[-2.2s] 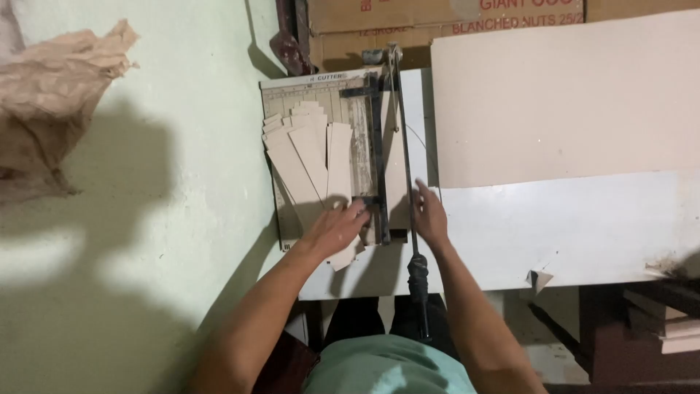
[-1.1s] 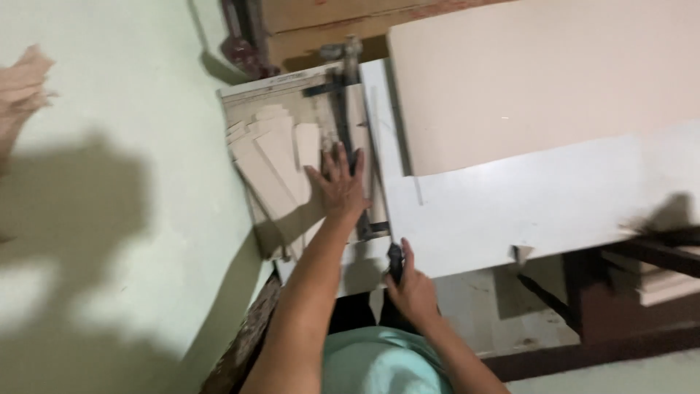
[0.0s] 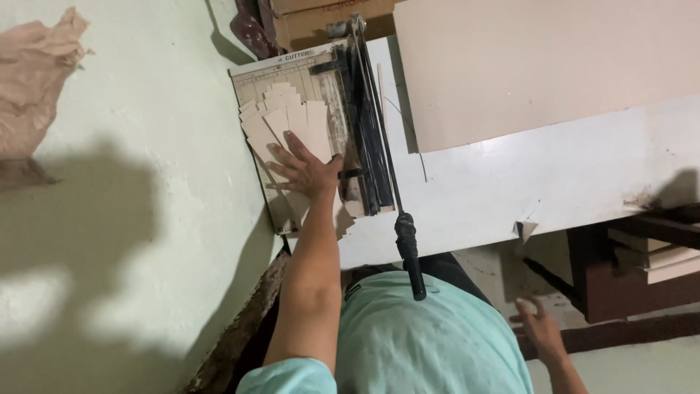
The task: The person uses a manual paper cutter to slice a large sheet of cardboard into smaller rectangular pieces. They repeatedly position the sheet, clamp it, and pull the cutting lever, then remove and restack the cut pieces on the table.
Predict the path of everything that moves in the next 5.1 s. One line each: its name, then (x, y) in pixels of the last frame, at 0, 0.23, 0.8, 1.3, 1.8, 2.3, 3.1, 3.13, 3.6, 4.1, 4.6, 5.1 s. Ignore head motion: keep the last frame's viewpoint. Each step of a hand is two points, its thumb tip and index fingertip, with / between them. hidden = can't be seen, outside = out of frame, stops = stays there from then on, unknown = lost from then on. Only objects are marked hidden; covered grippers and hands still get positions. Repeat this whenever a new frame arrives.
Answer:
paper cutter lever with black handle: (392, 170) (392, 170) (392, 170) (392, 170) (392, 170) (392, 170) (392, 170) (392, 170) (392, 170) (392, 170) (392, 170) (380, 158)
large cardboard sheet: (558, 63) (558, 63) (558, 63) (558, 63) (558, 63) (575, 46) (554, 96) (550, 97) (516, 129) (498, 105) (491, 97) (494, 102)
pile of cardboard strips: (293, 153) (286, 161) (279, 156) (278, 163) stops
left hand: (340, 157)/(282, 136) (310, 151)/(270, 137) (317, 133)/(272, 114) (441, 139)/(409, 139) (434, 140)/(419, 141) (430, 136)/(413, 144) (380, 152)/(372, 140) (365, 155)/(357, 146) (341, 202)/(339, 192) (363, 173)/(353, 143) (367, 176)/(357, 127) (367, 175)/(360, 126)
right hand: (517, 297)/(526, 296) (516, 260)/(520, 241) unknown

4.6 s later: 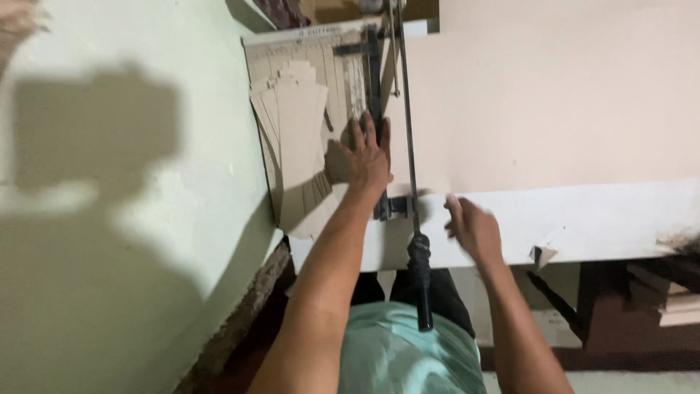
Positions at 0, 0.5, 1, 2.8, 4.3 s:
paper cutter lever with black handle: (413, 184) (408, 158) (414, 183) stops
large cardboard sheet: (552, 109) (555, 116) (582, 114) (586, 109) (617, 120)
left hand: (390, 176)/(389, 120) (391, 175)/(392, 119) (368, 211)/(365, 214) (377, 200)/(374, 214) (391, 150)/(395, 151)
right hand: (444, 202)/(444, 209) (406, 258)/(425, 222) (495, 180)/(494, 191) (478, 177)/(472, 187) (444, 239)/(444, 223)

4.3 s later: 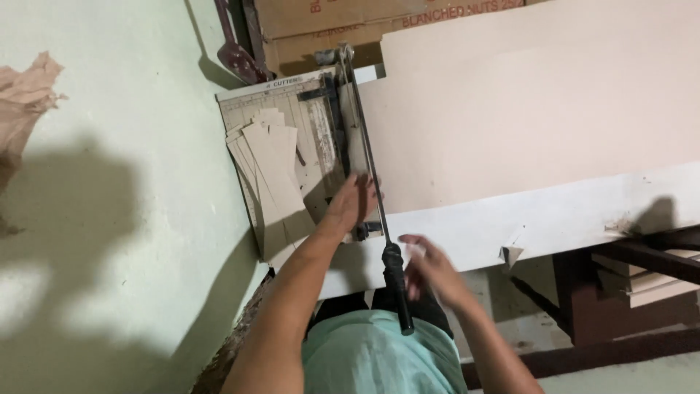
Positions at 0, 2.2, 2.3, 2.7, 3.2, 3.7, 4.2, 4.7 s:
paper cutter lever with black handle: (380, 202) (380, 202) (380, 202) (380, 202) (380, 202) (380, 202) (375, 178) (382, 202)
large cardboard sheet: (530, 129) (525, 127) (526, 131) (502, 133) (486, 124) (509, 121) stops
cardboard strip: hidden (332, 168) (310, 176) (298, 178) stops
left hand: (357, 176)/(361, 176) (356, 221)/(348, 228) (340, 233)/(340, 242) (357, 193)/(354, 175) (365, 199)/(355, 154) (363, 207)/(354, 157) (364, 206)/(356, 154) (359, 177)/(367, 182)
right hand: (412, 247)/(412, 235) (443, 196)/(449, 206) (444, 202)/(447, 212) (417, 207)/(414, 218) (420, 203)/(417, 213) (415, 216)/(416, 224) (383, 262)/(397, 241) (404, 247)/(404, 241)

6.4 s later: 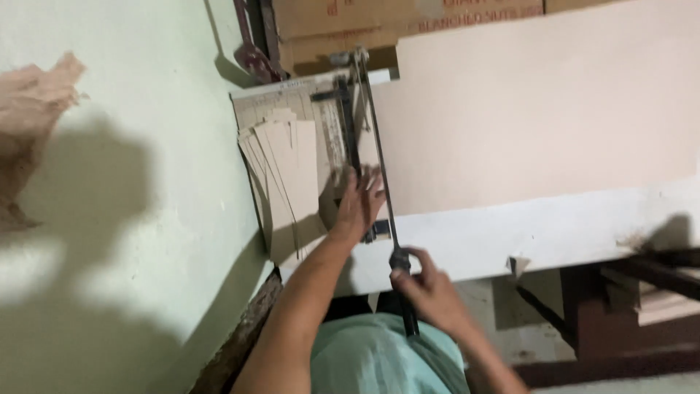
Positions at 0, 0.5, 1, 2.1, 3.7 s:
large cardboard sheet: (536, 134) (527, 153) (505, 137) (532, 139) (519, 136)
cardboard strip: (370, 153) (304, 192) (305, 181) hidden hidden
left hand: (374, 203)/(382, 185) (349, 222)/(344, 211) (372, 213)/(360, 160) (340, 244)/(339, 246) (355, 237)/(353, 238)
right hand: (394, 274)/(401, 258) (432, 217)/(431, 235) (416, 208)/(411, 227) (446, 205)/(450, 215) (439, 195)/(438, 206)

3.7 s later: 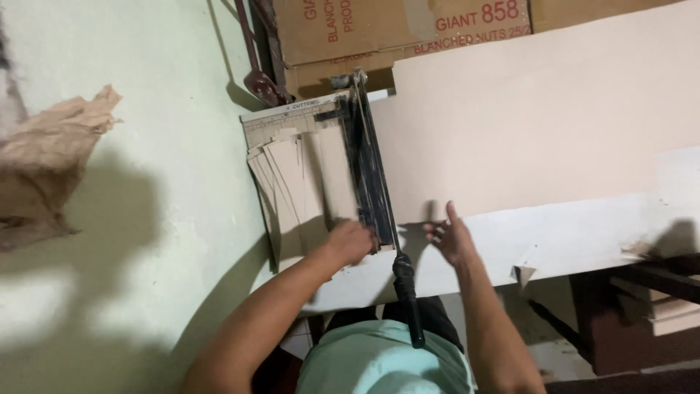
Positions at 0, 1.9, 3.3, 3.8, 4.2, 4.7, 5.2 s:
large cardboard sheet: (516, 148) (503, 148) (491, 153) (488, 151) (486, 149) (484, 147) (473, 161)
cardboard strip: hidden hidden (367, 171) (309, 187) stops
left hand: (363, 247)/(360, 249) (346, 241)/(347, 248) (376, 211)/(373, 212) (354, 238)/(350, 225) (350, 254)/(350, 239) (350, 264)/(350, 253) (365, 226)/(363, 211)
right hand: (443, 205)/(443, 217) (447, 211)/(449, 221) (441, 239)/(452, 236) unknown

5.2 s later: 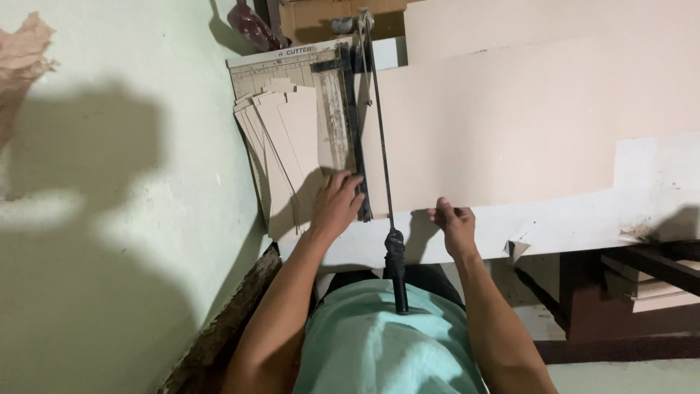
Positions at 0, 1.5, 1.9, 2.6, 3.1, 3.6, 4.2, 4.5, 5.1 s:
paper cutter lever with black handle: (387, 184) (387, 184) (387, 184) (382, 157) (386, 160) (388, 180) (388, 180) (382, 165) (386, 168)
large cardboard sheet: (487, 129) (501, 115) (478, 132) (489, 115) (489, 115) (489, 113) (469, 119) stops
cardboard strip: hidden (335, 142) (301, 147) (301, 147) (301, 147) hidden hidden hidden hidden
cardboard strip: hidden hidden hidden hidden (371, 124) (317, 148) (301, 149) stops
left hand: (362, 195)/(361, 178) (358, 215)/(356, 220) (364, 185)/(369, 142) (370, 187)/(365, 134) (371, 185)/(369, 142) (344, 224)/(342, 224) (368, 189)/(363, 141) (372, 192)/(365, 139) (382, 188)/(374, 148)
right hand: (441, 201)/(440, 206) (450, 183)/(447, 198) (421, 200)/(417, 208) (388, 257)/(403, 224) (388, 260)/(404, 224) (449, 179)/(452, 189) (418, 192)/(415, 214) (375, 268)/(402, 224) (386, 265)/(405, 226)

